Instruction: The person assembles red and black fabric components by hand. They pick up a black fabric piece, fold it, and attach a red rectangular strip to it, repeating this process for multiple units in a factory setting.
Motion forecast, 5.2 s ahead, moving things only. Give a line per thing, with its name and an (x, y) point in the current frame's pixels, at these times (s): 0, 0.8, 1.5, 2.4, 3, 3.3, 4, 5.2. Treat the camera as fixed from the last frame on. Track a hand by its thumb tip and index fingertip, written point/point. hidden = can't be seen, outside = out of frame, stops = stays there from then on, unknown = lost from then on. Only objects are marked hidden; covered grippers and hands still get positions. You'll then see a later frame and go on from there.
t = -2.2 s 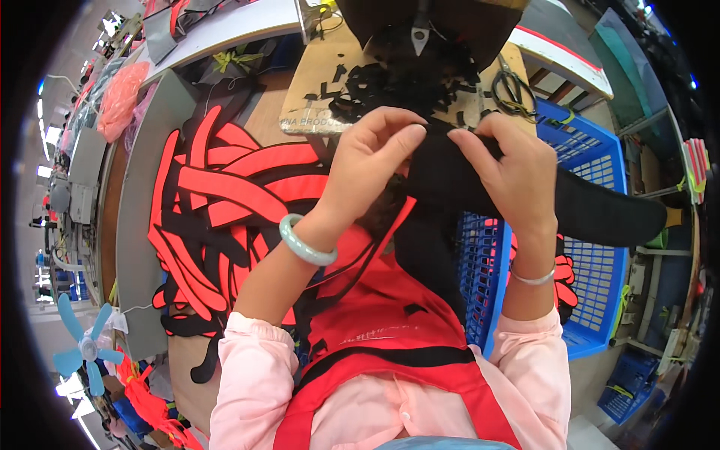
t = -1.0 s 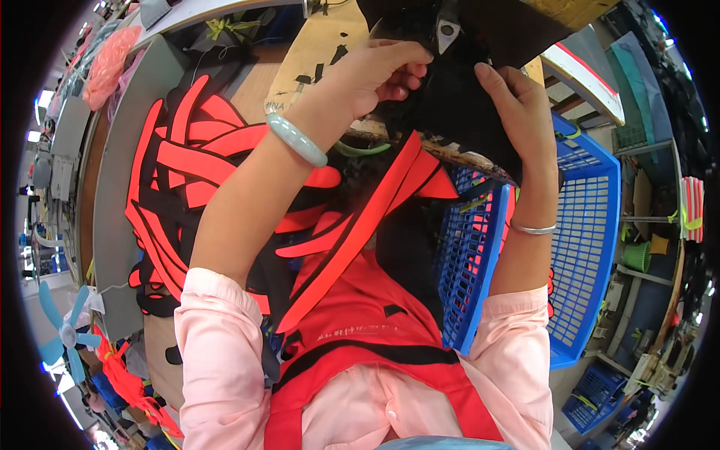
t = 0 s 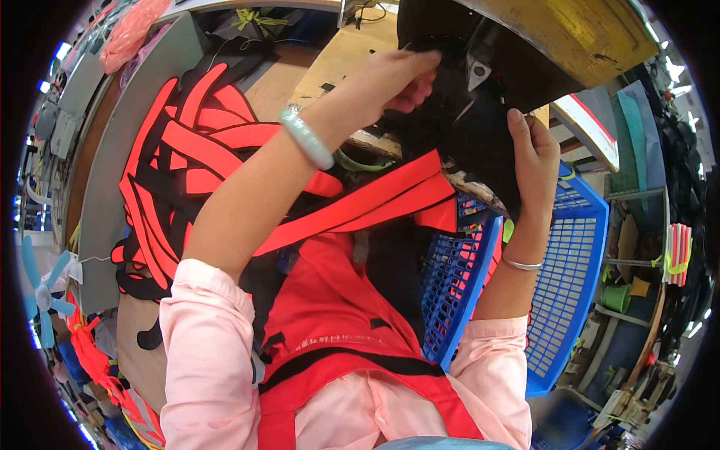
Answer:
red and black fabric strap: (489, 146) (474, 276) (484, 157) (520, 190) (455, 297) (430, 345) (526, 309) (508, 187)
red and black fabric strap: (349, 208) (377, 236) (373, 107) (360, 117) (403, 294) (394, 378) (494, 226) (471, 125)
red and black fabric strap: hidden hidden (425, 176) (414, 183) hidden hidden (387, 285) (413, 180)
left hand: (442, 74)/(434, 87) (437, 210)/(438, 203) (432, 79)/(413, 80) (420, 91)/(414, 85) (386, 271)/(416, 281) (385, 334)/(399, 344) (452, 245)/(467, 230) (451, 83)/(446, 91)
right hand: (511, 109)/(508, 132) (464, 228)/(452, 219) (481, 115)/(482, 117) (517, 137)/(504, 148) (434, 234)/(414, 205) (398, 297)/(377, 235) (518, 242)/(540, 227) (488, 121)/(496, 118)

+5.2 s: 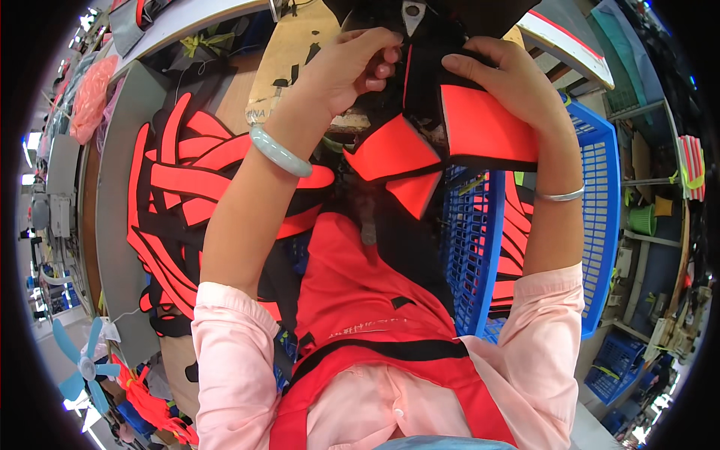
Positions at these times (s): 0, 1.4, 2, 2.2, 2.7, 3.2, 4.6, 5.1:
red and black fabric strap: (495, 129) (503, 283) (492, 151) (483, 128) (485, 109) (525, 207) (474, 287) (483, 264)
red and black fabric strap: (433, 73) (454, 248) (431, 102) (425, 84) (426, 66) (500, 150) (432, 250) (439, 215)
red and black fabric strap: (388, 148) (372, 250) (340, 108) (339, 90) (336, 71) (309, 140) (395, 220) (433, 165)
left hand: (396, 36)/(394, 47) (411, 226)/(416, 199) (387, 69)/(373, 65) (384, 52)/(370, 50) (384, 34)/(376, 39) (343, 103)/(347, 77) (364, 272)/(377, 231) (428, 139)/(417, 141)
right hand: (449, 63)/(461, 58) (471, 218)/(466, 209) (456, 76)/(471, 79) (445, 59)/(461, 63) (445, 40)/(461, 45) (523, 112)/(533, 131) (424, 212)/(430, 222) (477, 166)/(474, 135)

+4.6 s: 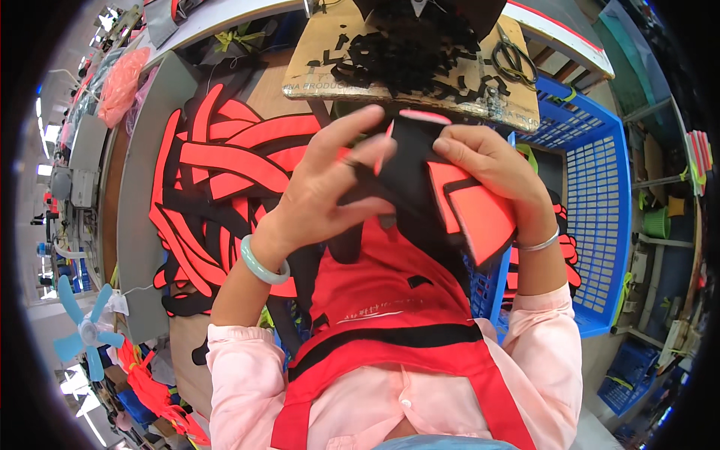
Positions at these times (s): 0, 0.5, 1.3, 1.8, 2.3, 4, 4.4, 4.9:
red and black fabric strap: (486, 223) (492, 196) (481, 102) (490, 85) (562, 196) (478, 83) (557, 258) hidden
red and black fabric strap: (444, 186) (449, 153) (443, 61) (454, 45) (543, 159) (442, 40) (528, 238) hidden
red and black fabric strap: (411, 157) (442, 111) (426, 49) (434, 40) (494, 122) (426, 37) (520, 232) hidden
red and black fabric strap: hidden hidden (383, 135) (390, 117) (397, 160) (369, 43) (337, 84) (307, 73)
left hand: (383, 201)/(395, 143) (436, 90)/(428, 96) (403, 24)/(398, 29) (376, 6)/(391, 14) (429, 128)/(437, 118) outside/(365, 7) (348, 47)/(340, 43) (394, 54)/(386, 47)
right hand: (436, 146)/(442, 164) (476, 107)/(473, 87) (462, 35)/(466, 39) (468, 24)/(470, 29) (535, 113)/(523, 115) (465, 14)/(474, 22) (536, 216)/(543, 224) (497, 113)/(492, 111)

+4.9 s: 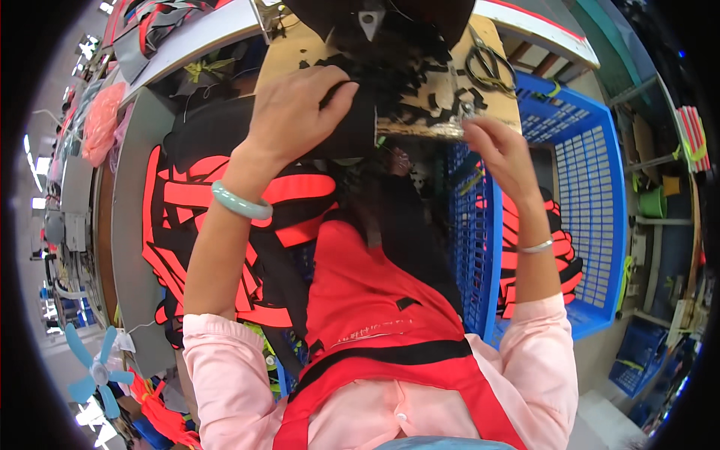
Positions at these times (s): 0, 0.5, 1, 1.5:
red and black fabric strap: (259, 126) (250, 99) (266, 96) (270, 88)
left hand: (346, 89)/(338, 81) (348, 67)/(338, 60) (346, 51)/(336, 53) (335, 50)/(326, 51)
right hand: (470, 133)/(466, 128) (383, 57)/(383, 65) (383, 48)/(380, 54) (406, 41)/(396, 48)

